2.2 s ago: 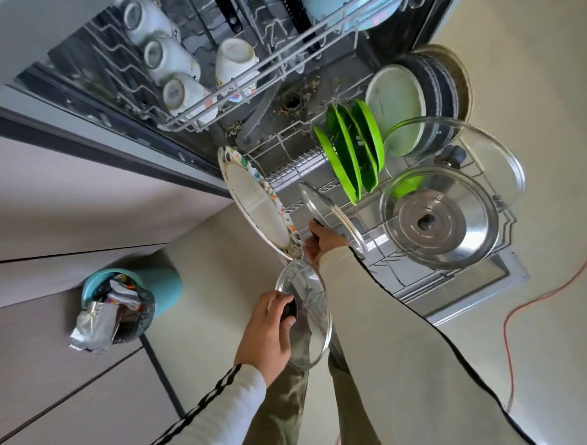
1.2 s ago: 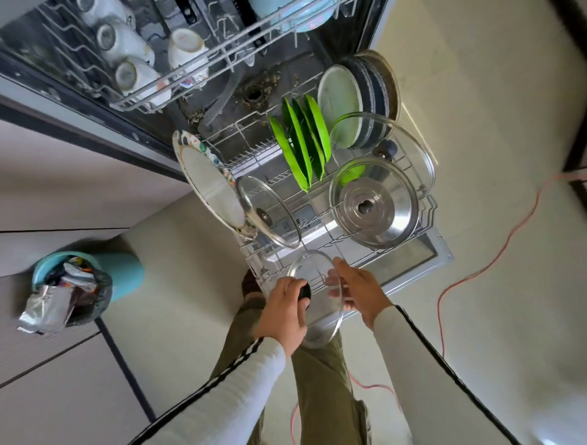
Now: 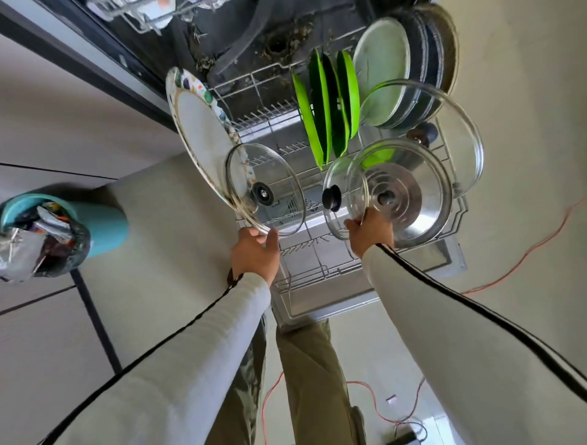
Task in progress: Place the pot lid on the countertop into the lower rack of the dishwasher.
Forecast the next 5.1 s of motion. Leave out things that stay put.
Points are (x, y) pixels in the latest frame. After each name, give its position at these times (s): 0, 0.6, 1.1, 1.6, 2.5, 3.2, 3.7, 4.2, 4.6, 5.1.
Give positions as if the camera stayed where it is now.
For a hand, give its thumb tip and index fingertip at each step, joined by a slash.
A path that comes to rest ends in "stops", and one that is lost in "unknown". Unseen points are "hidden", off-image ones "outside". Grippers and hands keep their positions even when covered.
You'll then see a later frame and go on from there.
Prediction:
medium glass lid with steel rim: (265, 190) (284, 193) (296, 160) (296, 162) (278, 163) (308, 145) (277, 164) (265, 172) (260, 179) (257, 181)
left hand: (273, 228)/(260, 234) (276, 226)/(269, 227) (295, 192)/(269, 167) (290, 191)/(272, 164) (282, 178)/(258, 156) (340, 182)/(307, 136) (295, 202)/(270, 154) (292, 215)/(260, 190) (275, 217)/(264, 224) (261, 269)/(243, 244)
right hand: (347, 221)/(355, 222) (355, 245)/(355, 241) (354, 254)/(351, 250) (352, 253)/(349, 248) (350, 255)/(347, 250) (351, 257)/(347, 251) (348, 256)/(345, 251) (341, 255)/(339, 252) (345, 257)/(341, 256) (333, 269)/(338, 243)

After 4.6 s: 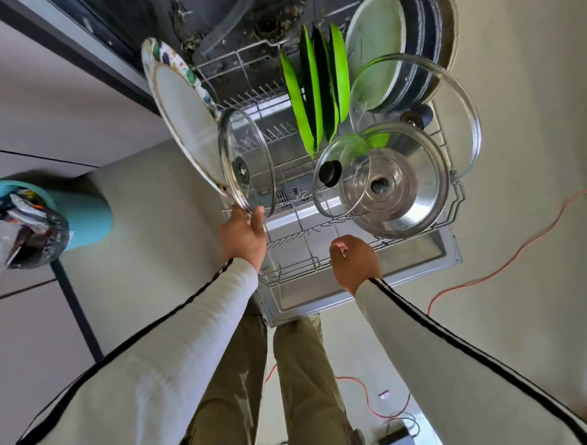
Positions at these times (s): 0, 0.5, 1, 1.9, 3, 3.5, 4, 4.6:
left hand: (261, 203)/(251, 212) (244, 257)/(225, 230) outside unknown
right hand: (336, 247)/(332, 246) (322, 257)/(328, 231) outside unknown

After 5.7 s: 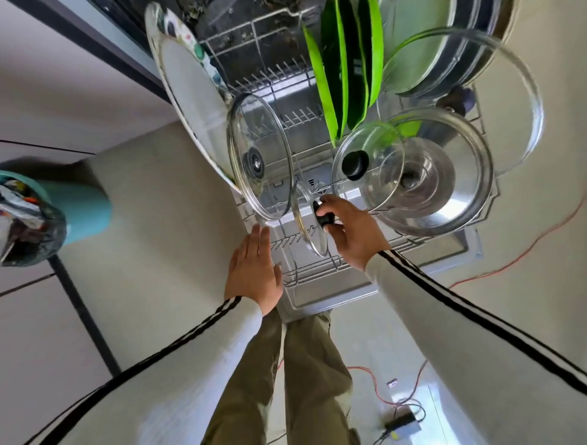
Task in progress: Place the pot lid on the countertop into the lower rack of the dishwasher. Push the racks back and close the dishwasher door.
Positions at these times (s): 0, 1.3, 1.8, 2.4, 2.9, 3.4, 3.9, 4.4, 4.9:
smallest glass pot lid with black knob: (310, 217) outside outside outside outside outside outside hidden hidden
lower dishwasher wire rack: (326, 147) (326, 147) (326, 147) (320, 34) outside outside outside stops
dishwasher door: (344, 261) (344, 261) (344, 261) (344, 261) (344, 261) (344, 261) (344, 261) (344, 261) (361, 225)
left hand: (278, 261)/(263, 223) (328, 325)/(337, 283) (381, 302)/(374, 265) (349, 187)/(345, 144) (323, 95)/(312, 27) (301, 74)/outside (327, 147)/(316, 94) (349, 291)/(348, 254) (345, 311)/(343, 283)
right hand: (330, 227)/(320, 214) (407, 291)/(404, 251) (412, 290)/(409, 249) (379, 192)/(378, 141) (348, 102)/(347, 60) (335, 64)/outside (371, 117)/(354, 71) (413, 276)/(395, 242) (416, 288)/(399, 265)

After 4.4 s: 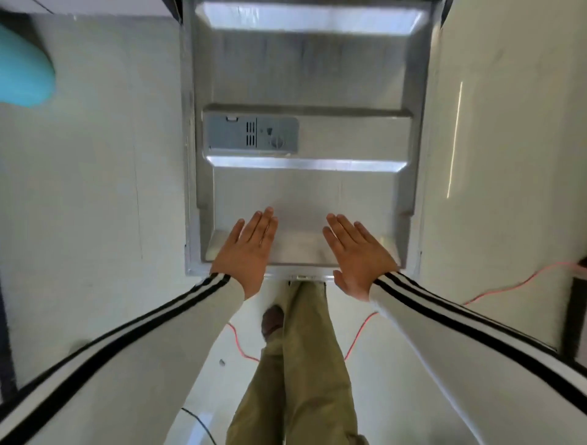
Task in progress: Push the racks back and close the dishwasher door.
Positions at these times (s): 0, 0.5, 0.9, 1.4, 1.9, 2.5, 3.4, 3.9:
dishwasher door: (307, 142) (302, 196) (301, 192) (306, 188) (325, 121) hidden hidden hidden
left hand: (257, 259)/(270, 215) (254, 287)/(261, 254) (246, 283)/(256, 253) (232, 302)/(238, 262) (90, 216)/outside unknown
right hand: (331, 268)/(326, 223) (335, 290)/(326, 257) (338, 288)/(328, 259) (361, 310)/(356, 267) unknown

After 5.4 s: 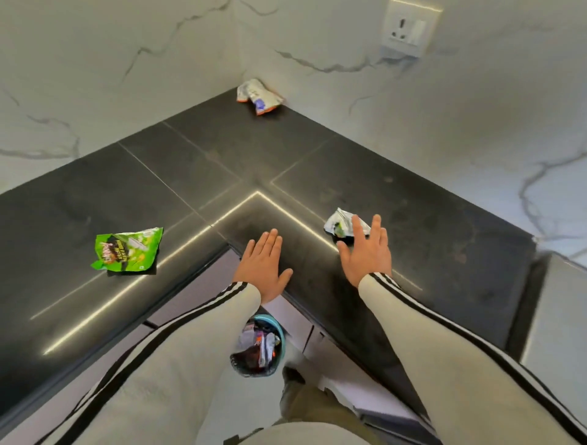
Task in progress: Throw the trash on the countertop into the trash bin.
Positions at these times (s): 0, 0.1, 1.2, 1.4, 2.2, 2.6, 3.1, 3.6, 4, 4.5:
small crumpled white wrapper: (344, 224) (344, 224) (248, 279) (233, 313) (271, 355) (266, 331) (264, 334) stops
green snack packet: (127, 250) (127, 250) (127, 250) (122, 251) (237, 364) (254, 346) (252, 350) stops
left hand: (290, 266)/(278, 233) (289, 255)/(277, 225) (141, 263)/(124, 231) (127, 270)/(128, 255) (225, 375)/(227, 359) (242, 357)/(248, 346) (238, 366)/(245, 346) (217, 360)/(228, 333) (213, 274)/(222, 246) (233, 172)/(228, 151)
right hand: (341, 243)/(357, 220) (334, 229)/(348, 207) (233, 291)/(235, 271) (215, 322)/(218, 307) (266, 366)/(272, 350) (262, 339)/(267, 329) (263, 342)/(269, 328) (247, 356)/(250, 336) (232, 274)/(233, 259) (254, 161)/(251, 148)

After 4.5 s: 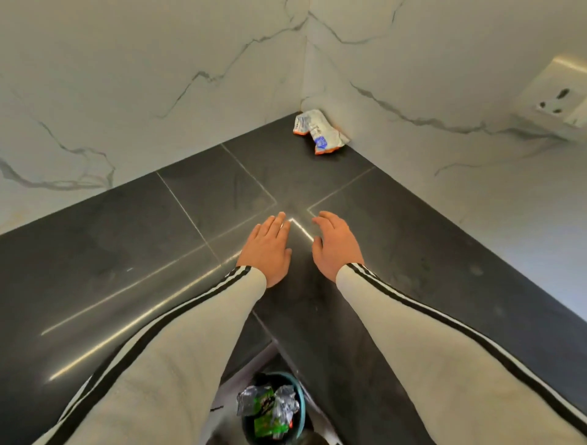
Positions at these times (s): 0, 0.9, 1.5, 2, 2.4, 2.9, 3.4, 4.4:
white and orange packet: (320, 131) (317, 126) (303, 183) (273, 275) outside (272, 422) (271, 393) (272, 400)
left hand: (289, 245)/(286, 216) (299, 161)/(293, 148) (285, 215)/(282, 205) (236, 324)/(226, 292) outside outside/(238, 436) (255, 420)/(260, 400) (267, 439)/(264, 410)
right hand: (319, 237)/(316, 217) (318, 148)/(318, 131) (314, 202)/(310, 201) (279, 332)/(289, 305) outside outside/(288, 420) (275, 411)/(279, 397) (273, 413)/(277, 414)

